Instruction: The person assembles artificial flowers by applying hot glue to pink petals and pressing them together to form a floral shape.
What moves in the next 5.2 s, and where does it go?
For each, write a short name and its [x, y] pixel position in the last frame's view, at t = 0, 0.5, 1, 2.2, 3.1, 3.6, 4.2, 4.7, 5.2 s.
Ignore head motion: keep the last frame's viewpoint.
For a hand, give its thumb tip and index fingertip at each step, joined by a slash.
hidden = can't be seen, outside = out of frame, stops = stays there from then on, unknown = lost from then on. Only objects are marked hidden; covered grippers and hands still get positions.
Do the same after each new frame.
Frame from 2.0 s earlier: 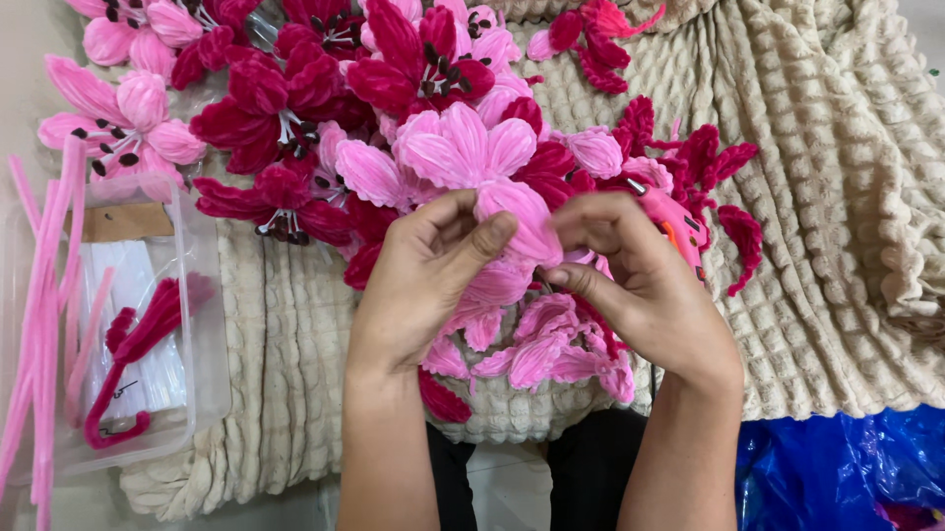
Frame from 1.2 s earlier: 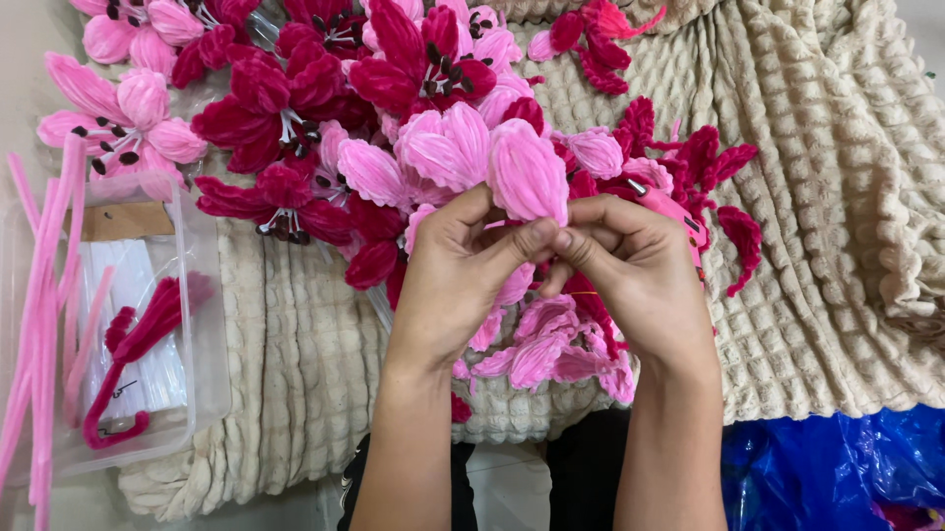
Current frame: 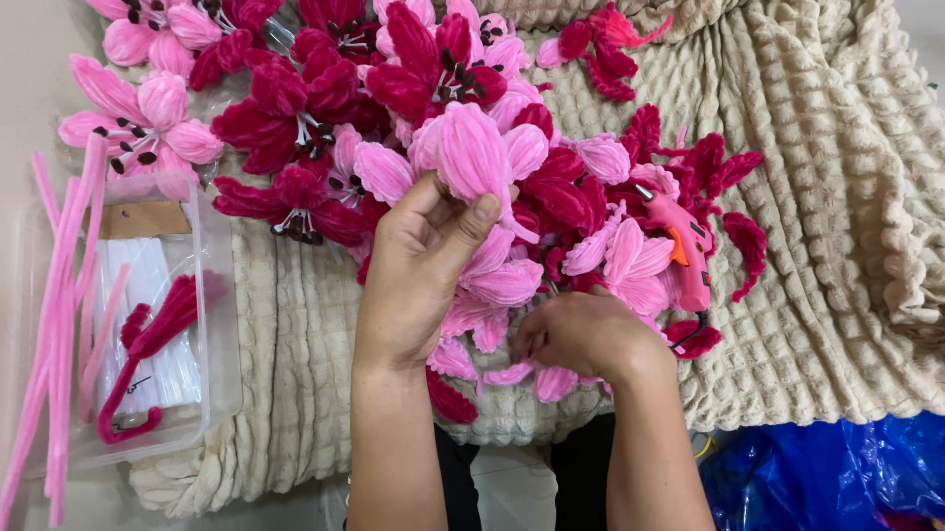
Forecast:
light pink pipe-cleaner petal: [472, 153] [502, 165] [521, 170] [529, 163] [571, 188] [540, 242] [504, 189] [496, 160] [495, 148]
light pink pipe-cleaner petal: [589, 249] [591, 257] [628, 188] [647, 140] [682, 180] [603, 278] stops
pink hot glue gun: [676, 232] [676, 232] [676, 232] [676, 232] [676, 232] [627, 205] [629, 198] [747, 148] [699, 245]
left hand: [497, 204]/[498, 172] [521, 212]/[524, 170] [543, 227]/[538, 183] [549, 212]/[538, 189] [609, 228]/[607, 228] [556, 277]/[538, 264] [497, 218]/[484, 201] [476, 209]/[464, 170] [477, 200]/[467, 174]
right hand: [545, 356]/[516, 358] [620, 272]/[577, 241] [616, 204]/[632, 201] [599, 212]/[617, 188] [611, 239]/[602, 227] [632, 247]/[632, 251] [643, 225]/[645, 227] [752, 217]/[708, 175] [698, 284]/[656, 252]

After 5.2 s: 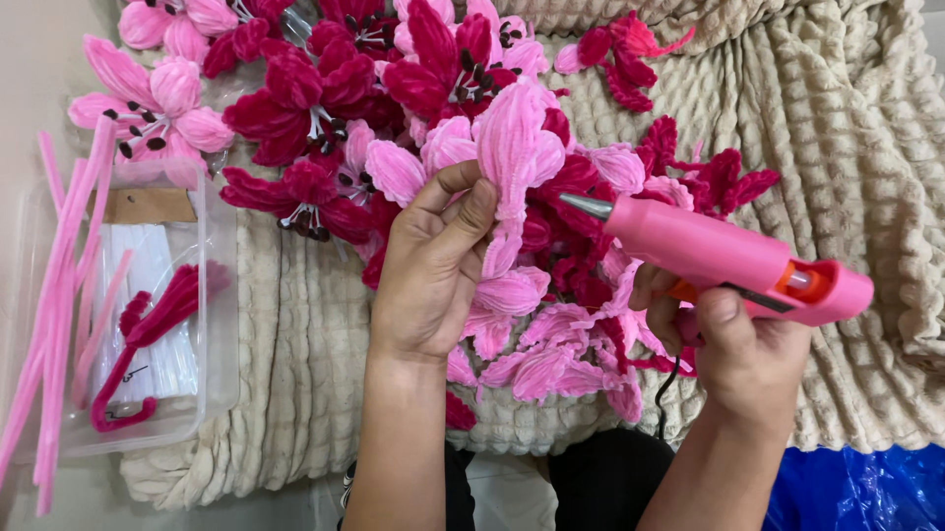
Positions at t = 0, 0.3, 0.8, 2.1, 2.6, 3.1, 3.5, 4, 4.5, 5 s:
light pink pipe-cleaner petal: [511, 145] [525, 146] [531, 145] [522, 144] [532, 149] [528, 145] [526, 142] [534, 148] [540, 156] [565, 158]
light pink pipe-cleaner petal: [625, 288] [625, 288] [625, 288] [625, 288] [625, 288] [625, 288] [625, 288] [625, 288] [625, 288] [673, 269]
pink hot glue gun: [716, 257] [702, 256] [701, 257] [668, 277] [694, 268] [675, 280] [741, 248] [792, 202] [685, 224] [712, 233]
left hand: [489, 197]/[480, 170] [495, 198]/[486, 171] [501, 202]/[493, 174] [491, 199]/[484, 171] [500, 203]/[489, 177] [497, 200]/[486, 174] [497, 204]/[488, 173] [509, 202]/[503, 175] [516, 208]/[512, 180] [539, 212]/[528, 182]
right hand: [715, 296]/[670, 261] [696, 296]/[667, 268] [692, 295]/[675, 270] [664, 309]/[664, 288] [685, 305]/[685, 276] [669, 311]/[668, 287] [763, 284]/[705, 257] [796, 247]/[778, 245] [700, 247]/[701, 263] [625, 298]/[611, 302]

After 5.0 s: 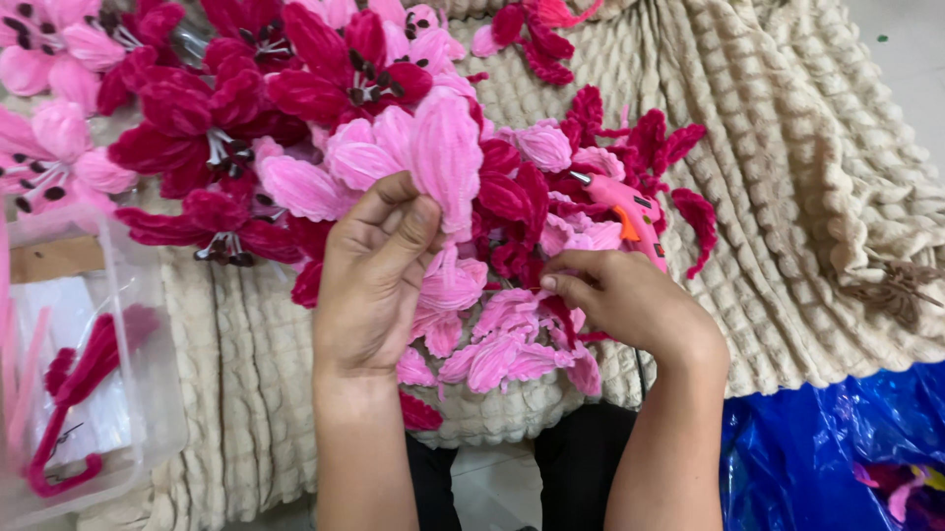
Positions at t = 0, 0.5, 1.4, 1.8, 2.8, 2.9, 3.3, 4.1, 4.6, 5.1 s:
light pink pipe-cleaner petal: [446, 153] [438, 151] [440, 152] [449, 153] [462, 153] [463, 153] [469, 153] [478, 149] stops
light pink pipe-cleaner petal: [564, 253] [580, 229] [533, 190] [570, 149] [553, 169] [554, 168] [559, 168] stops
left hand: [429, 212]/[417, 183] [421, 213]/[411, 178] [424, 212]/[413, 179] [440, 216]/[421, 181] [454, 217]/[434, 189] [457, 217]/[436, 188] [465, 220]/[442, 188] [471, 219]/[448, 187] [474, 220]/[462, 203] [483, 227]/[477, 205]
right hand: [549, 281]/[540, 286] [597, 286]/[613, 261] [541, 222]/[530, 220] [543, 206]/[553, 182] [511, 232]/[541, 210] [511, 231]/[543, 214] [512, 231]/[546, 213] [505, 233]/[535, 197] [506, 228]/[538, 192] [511, 223]/[544, 205]

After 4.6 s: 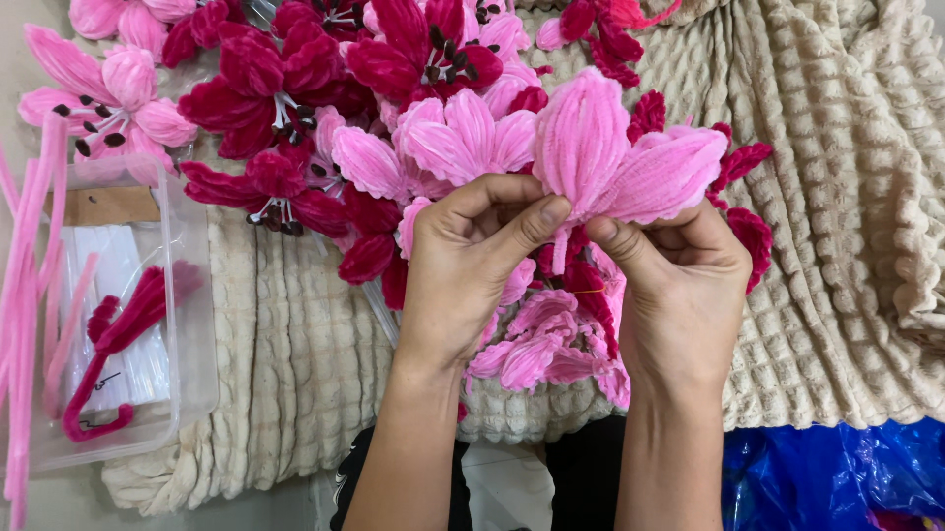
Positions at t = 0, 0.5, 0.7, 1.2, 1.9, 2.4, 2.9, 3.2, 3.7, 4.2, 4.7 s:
right hand: [589, 225]/[629, 191] [593, 220]/[631, 206] [589, 222]/[626, 202] [587, 222]/[626, 200] [590, 221]/[627, 207] [588, 222]/[624, 201] [588, 220]/[623, 218] [587, 223]/[620, 212] [585, 227]/[614, 196] stops

